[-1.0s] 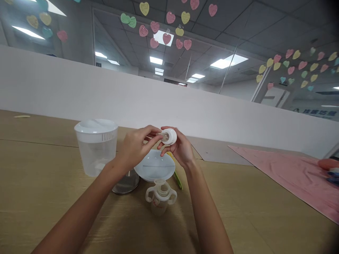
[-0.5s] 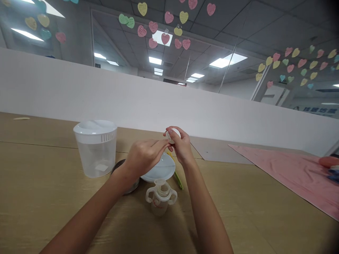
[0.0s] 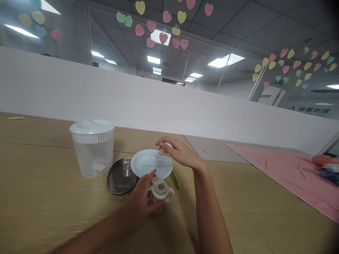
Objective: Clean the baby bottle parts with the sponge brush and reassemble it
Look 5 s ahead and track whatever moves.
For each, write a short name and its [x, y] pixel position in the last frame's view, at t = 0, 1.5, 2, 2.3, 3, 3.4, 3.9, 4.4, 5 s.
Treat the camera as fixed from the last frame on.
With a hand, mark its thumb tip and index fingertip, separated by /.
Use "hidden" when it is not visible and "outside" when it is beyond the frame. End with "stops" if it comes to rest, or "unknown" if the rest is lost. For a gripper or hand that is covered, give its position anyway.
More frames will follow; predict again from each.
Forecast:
white screw collar ring: [167, 147] [155, 184] [155, 183] [155, 183] [155, 184] [156, 185] stops
baby bottle with handles: [160, 195] [155, 191] [155, 191] [155, 191] [155, 191] [155, 192] [156, 193] [155, 193] [152, 195]
left hand: [161, 203]/[155, 171] [157, 195]/[152, 175] [157, 195]/[152, 175] [158, 194]/[154, 175] [158, 194]/[152, 176] [157, 195]/[151, 178] [157, 195]/[149, 173] [158, 195]/[151, 172] [133, 167]/[133, 156]
right hand: [161, 143]/[160, 146] [149, 171]/[157, 175] [149, 170]/[159, 171] [154, 174]/[152, 167] [156, 176]/[155, 171] [153, 174]/[153, 167] [148, 176]/[154, 172] [149, 180]/[151, 177] [145, 186]/[151, 172]

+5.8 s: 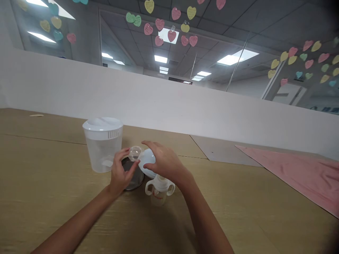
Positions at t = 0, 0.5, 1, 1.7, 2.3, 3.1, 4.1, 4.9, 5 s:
clear dome bottle cap: [135, 154] [160, 158] [162, 173] stops
left hand: [136, 160]/[129, 153] [158, 190]/[155, 165] [159, 190]/[160, 173] [160, 193]/[159, 178] [162, 194]/[159, 178] [161, 194]/[162, 178] stops
right hand: [144, 165]/[143, 146] [162, 167]/[160, 151] [165, 184]/[161, 168] [164, 187]/[160, 168] [165, 190]/[160, 167] [165, 188]/[160, 168] [166, 187]/[162, 166] [164, 187]/[160, 169] [165, 187]/[161, 168]

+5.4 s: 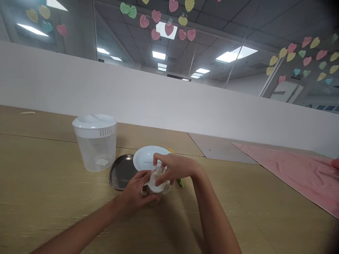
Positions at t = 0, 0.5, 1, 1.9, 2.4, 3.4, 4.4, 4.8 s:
white screw collar ring: [156, 185] [156, 185] [156, 185] [155, 179] [159, 179] [161, 179] [157, 146] [173, 155]
clear silicone nipple: [157, 173] [157, 173] [157, 173] hidden hidden [160, 171] [163, 142] hidden
clear dome bottle cap: [159, 172] [163, 151] [153, 165] [154, 164] stops
left hand: [157, 198]/[157, 176] [157, 194]/[156, 171] [157, 194]/[156, 173] [160, 191]/[158, 175] [158, 192]/[156, 175] [158, 191]/[157, 175] [154, 189]/[152, 167] [153, 186]/[155, 172]
right hand: [158, 188]/[157, 168] [161, 161]/[158, 149] [156, 168]/[157, 165] [158, 182]/[147, 174] [152, 171]/[160, 168] [158, 175]/[156, 166] [164, 139]/[163, 137] [168, 143]/[162, 145]

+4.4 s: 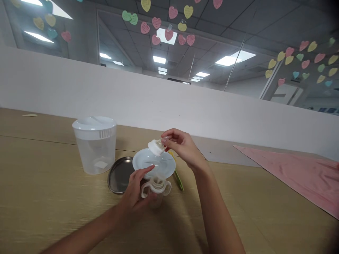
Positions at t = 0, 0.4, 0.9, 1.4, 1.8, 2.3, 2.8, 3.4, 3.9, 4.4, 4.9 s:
white screw collar ring: [156, 147] [172, 156] [178, 175] hidden hidden hidden [133, 163] [135, 167] [135, 174] [137, 176] [143, 168]
clear silicone nipple: [162, 143] hidden hidden hidden hidden hidden hidden hidden [136, 172] [152, 160] [157, 168]
bottle straw with disc: [157, 178] [157, 178] [159, 170] [163, 158] [163, 165] hidden hidden hidden hidden hidden hidden
left hand: [153, 192]/[151, 169] [152, 189]/[154, 174] [152, 189]/[151, 171] [152, 189]/[151, 172] [152, 189]/[152, 173] [147, 185]/[147, 169] [133, 175]/[131, 161] [143, 175]/[137, 158] [139, 176]/[136, 162] [142, 181]/[142, 168] [145, 171]/[142, 164]
right hand: [163, 140]/[162, 138] [168, 144]/[161, 147] [156, 172]/[157, 169] [159, 148]/[161, 150] [152, 156]/[154, 154] [152, 143]/[149, 148] [127, 163]/[123, 151] [127, 160]/[134, 162] [139, 167]/[135, 165] [149, 145]/[146, 162] [157, 168]/[162, 165]

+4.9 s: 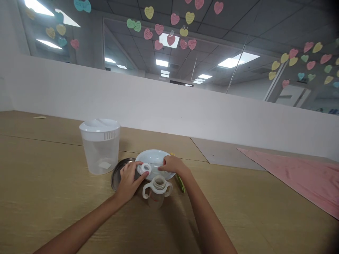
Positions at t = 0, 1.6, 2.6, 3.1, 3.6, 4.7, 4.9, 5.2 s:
white screw collar ring: [145, 169] [153, 173] stops
bottle straw with disc: hidden hidden hidden hidden hidden [163, 150] [161, 145] [162, 137]
plastic pitcher with white lid: [101, 146] [111, 146] [132, 149] [117, 148] [100, 147] stops
yellow sponge brush with green handle: [180, 182] [180, 182] [180, 182] [180, 182] [178, 171] [184, 155] [177, 156] [173, 160]
left hand: [146, 172]/[144, 165] [125, 158]/[109, 141] [129, 167]/[110, 147] unknown
right hand: [159, 170]/[164, 166] [185, 172]/[185, 176] [184, 173]/[184, 176] [184, 173]/[184, 176] [178, 170]/[181, 178] [185, 163]/[183, 160] [181, 167]/[177, 162] [178, 169]/[175, 163]

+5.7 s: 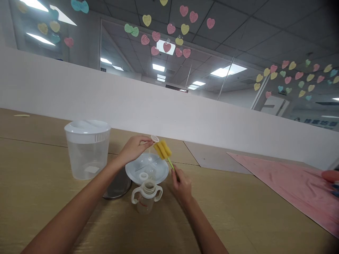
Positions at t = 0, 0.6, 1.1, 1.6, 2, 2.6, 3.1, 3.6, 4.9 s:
clear dome bottle cap: [150, 169] [150, 169] [150, 169] [150, 156] [150, 145] [157, 142] [169, 153] [168, 155] [165, 166]
bottle straw with disc: [154, 140] [139, 152] [118, 179] [120, 181] [122, 183] stops
yellow sponge brush with green handle: [169, 160] [169, 160] [168, 160] [168, 160] [170, 160] [172, 161] [172, 163] [173, 165] [171, 173]
left hand: [154, 142]/[154, 142] [136, 151]/[134, 154] [119, 166]/[118, 167] unknown
right hand: [173, 172]/[170, 165] [174, 170]/[173, 163] [174, 170]/[173, 164] [173, 171]/[172, 165] [175, 170]/[173, 166] [173, 172]/[173, 167] [175, 172]/[173, 169] [175, 173]/[174, 170] [174, 178]/[171, 174]

